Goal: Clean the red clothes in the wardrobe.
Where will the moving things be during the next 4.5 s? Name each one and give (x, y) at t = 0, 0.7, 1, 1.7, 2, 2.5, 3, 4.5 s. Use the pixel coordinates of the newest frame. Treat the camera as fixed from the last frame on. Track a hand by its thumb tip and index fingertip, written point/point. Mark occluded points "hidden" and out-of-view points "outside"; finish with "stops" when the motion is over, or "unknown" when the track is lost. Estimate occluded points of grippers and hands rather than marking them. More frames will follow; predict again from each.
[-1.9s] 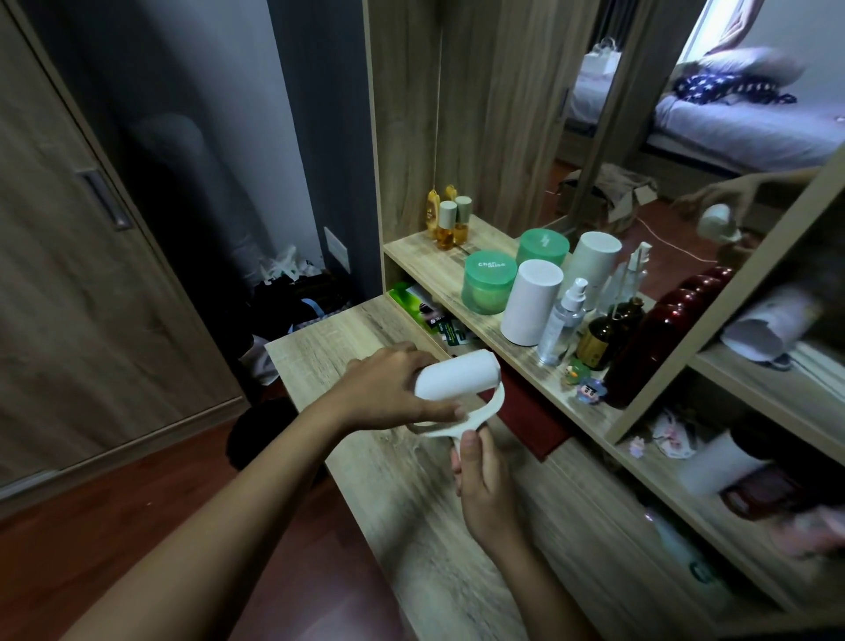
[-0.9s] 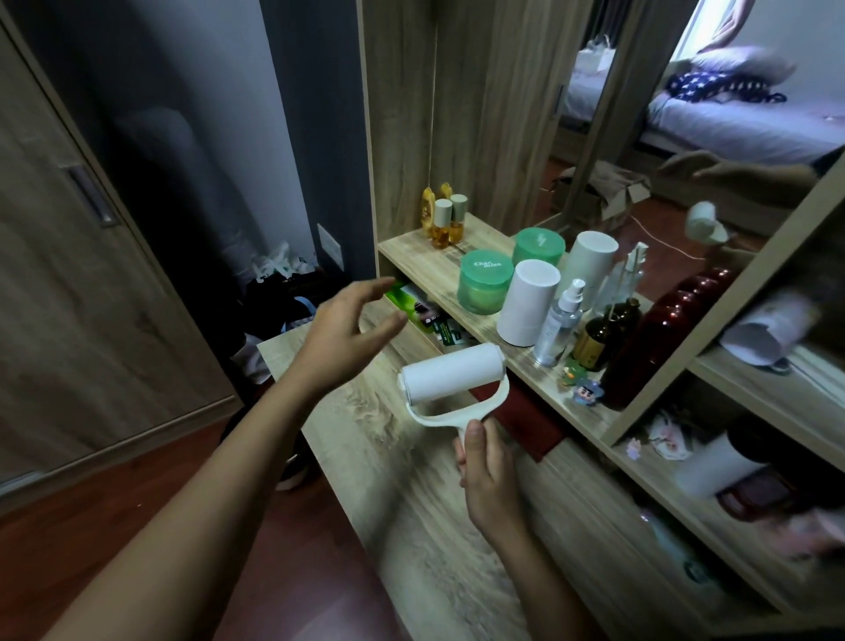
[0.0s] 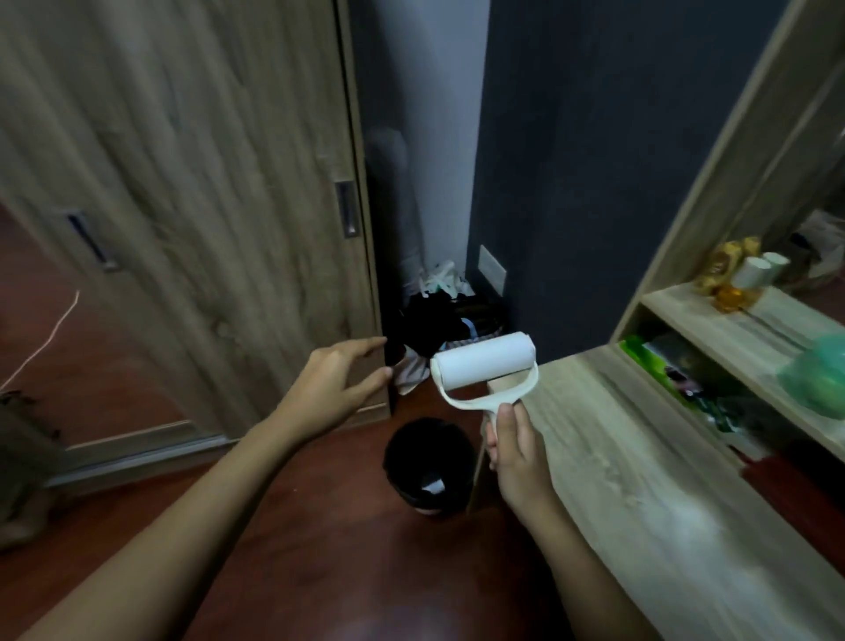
white lint roller: (487, 377) (398, 224) (396, 193) (358, 177) (312, 171) (217, 166) (166, 172) (160, 116)
wooden sliding wardrobe door: (218, 211) (218, 211) (237, 191) (219, 184) (151, 183) (1, 196) outside outside
red polo shirt with white trim: hidden hidden hidden hidden hidden (171, 137) (171, 137) (133, 137)
left hand: (391, 374)/(382, 338) (342, 251)/(339, 221) (349, 219)/(354, 200) (316, 223)/(304, 228) (261, 230)/(248, 235) (145, 248)/(132, 250) (81, 256)/(65, 260) (19, 54)/(26, 62)
right hand: (504, 405)/(491, 432) (402, 233)/(398, 256) (400, 204)/(396, 224) (361, 190)/(356, 206) (314, 181)/(312, 203) (218, 177)/(222, 201) (168, 182)/(177, 207) (159, 134)/(167, 138)

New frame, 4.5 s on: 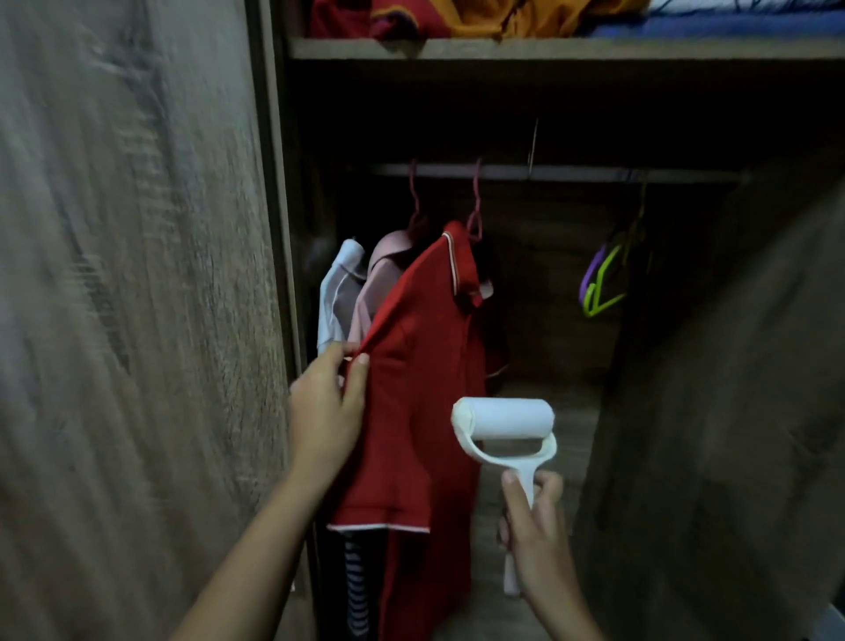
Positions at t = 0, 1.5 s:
white lint roller: (508, 443) (384, 362)
red polo shirt with white trim: (416, 410) (393, 386)
left hand: (361, 348)/(359, 351) (295, 315)/(291, 323)
right hand: (500, 475)/(510, 486) (394, 385)/(402, 392)

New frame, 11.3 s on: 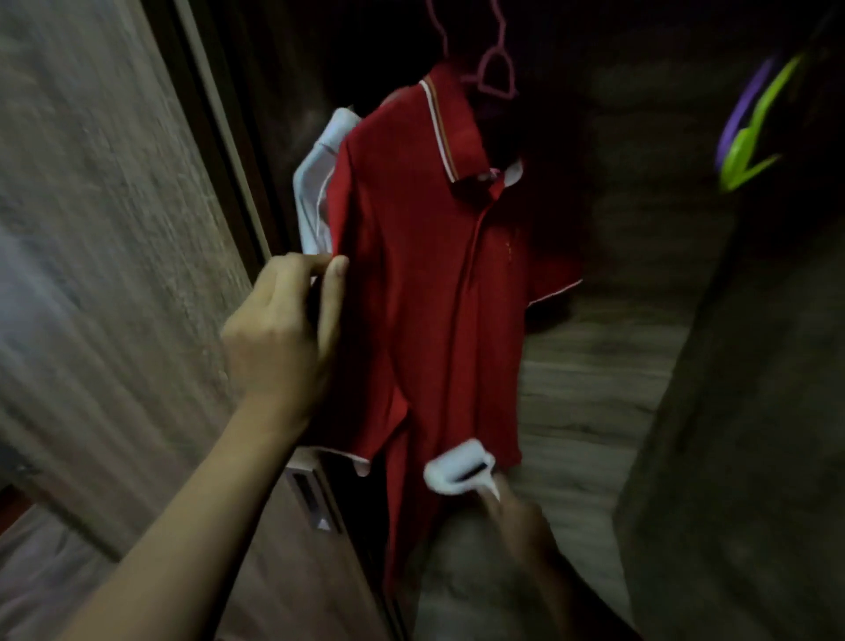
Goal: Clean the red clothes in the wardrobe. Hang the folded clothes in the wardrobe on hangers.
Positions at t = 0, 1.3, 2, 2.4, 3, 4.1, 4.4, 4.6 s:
red polo shirt with white trim: (429, 304) hidden hidden hidden (485, 123) stops

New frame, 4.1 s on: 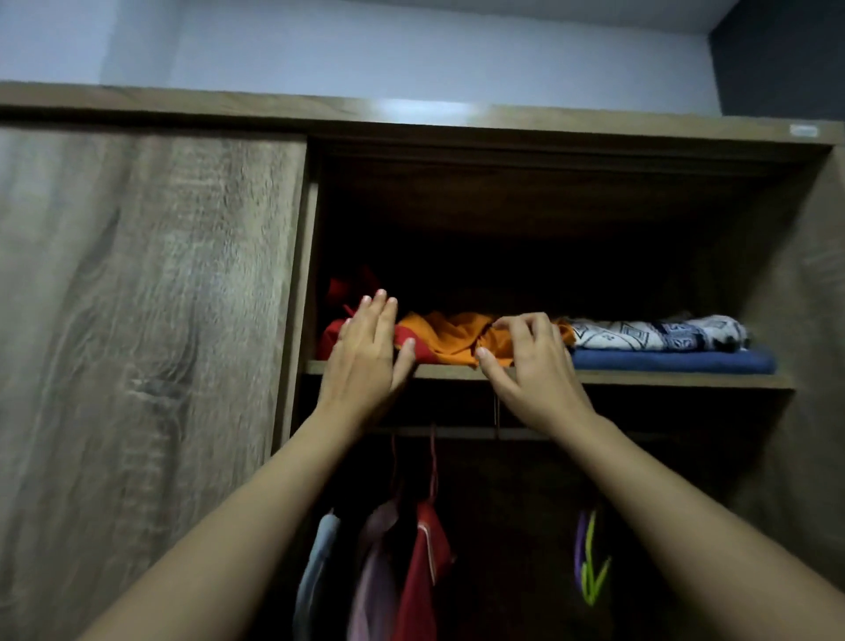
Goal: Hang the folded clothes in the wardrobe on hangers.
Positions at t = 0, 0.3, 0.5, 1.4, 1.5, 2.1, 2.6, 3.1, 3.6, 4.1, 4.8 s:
orange shirt: (462, 338) (462, 338) (462, 338) (465, 332) (471, 308) (554, 360) outside outside outside outside outside
left hand: (409, 332)/(385, 296) (406, 325)/(370, 293) (408, 324)/(369, 289) (411, 326)/(379, 287) (411, 329)/(380, 281) (458, 338)/(422, 272) (667, 601)/(654, 573) outside outside outside outside
right hand: (477, 345)/(494, 319) (441, 320)/(480, 284) (429, 337)/(468, 302) (446, 335)/(446, 324) (464, 301)/(455, 289) (529, 338)/(549, 331) outside/(704, 622) outside outside outside outside

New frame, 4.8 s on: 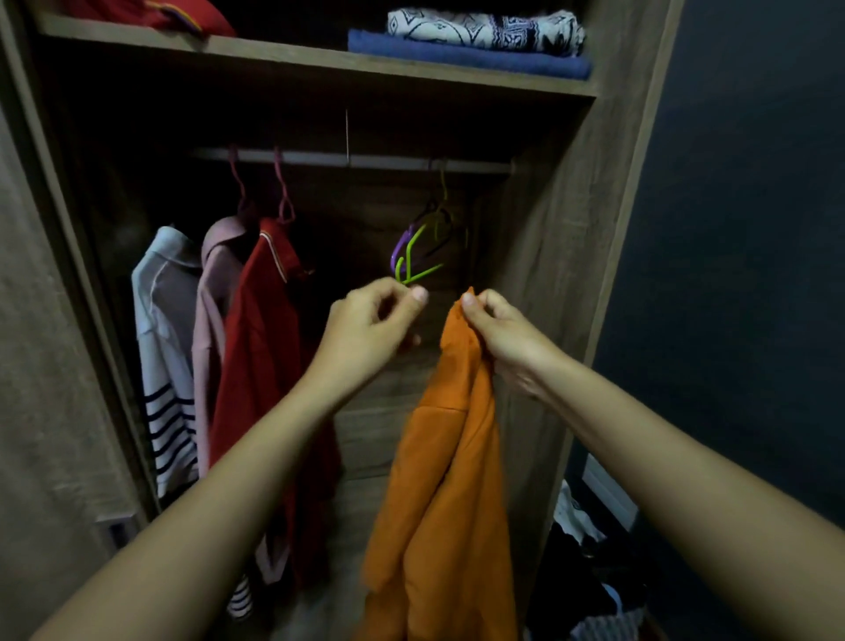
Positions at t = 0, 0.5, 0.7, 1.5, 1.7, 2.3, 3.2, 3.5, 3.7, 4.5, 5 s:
orange shirt: (446, 482) (428, 453) (430, 459) (388, 450) (371, 446) (394, 427) (464, 376) (462, 367) (465, 368) (450, 420) (437, 414)
purple plastic hanger: (401, 244) (401, 244) (401, 244) (401, 244) (401, 244) (401, 244) (428, 230) (422, 198) (416, 192) (333, 309) (360, 362)
left hand: (432, 305)/(427, 319) (398, 273)/(400, 297) (393, 270)/(397, 290) (332, 309)/(334, 292) (306, 317)/(294, 332) (346, 261)/(342, 269) (437, 220)/(415, 227) (411, 212)/(406, 215) (402, 202)/(397, 204) (292, 333)/(300, 340) (330, 367)/(334, 360)
right hand: (459, 291)/(465, 313) (479, 359)/(476, 335) (496, 404)/(483, 383) (487, 376)/(470, 316) (504, 311)/(478, 315) (475, 303)/(445, 284) (502, 288)/(475, 255) (496, 283)/(470, 247) (494, 280)/(469, 244) (477, 314)/(463, 277) (434, 313)/(400, 267)

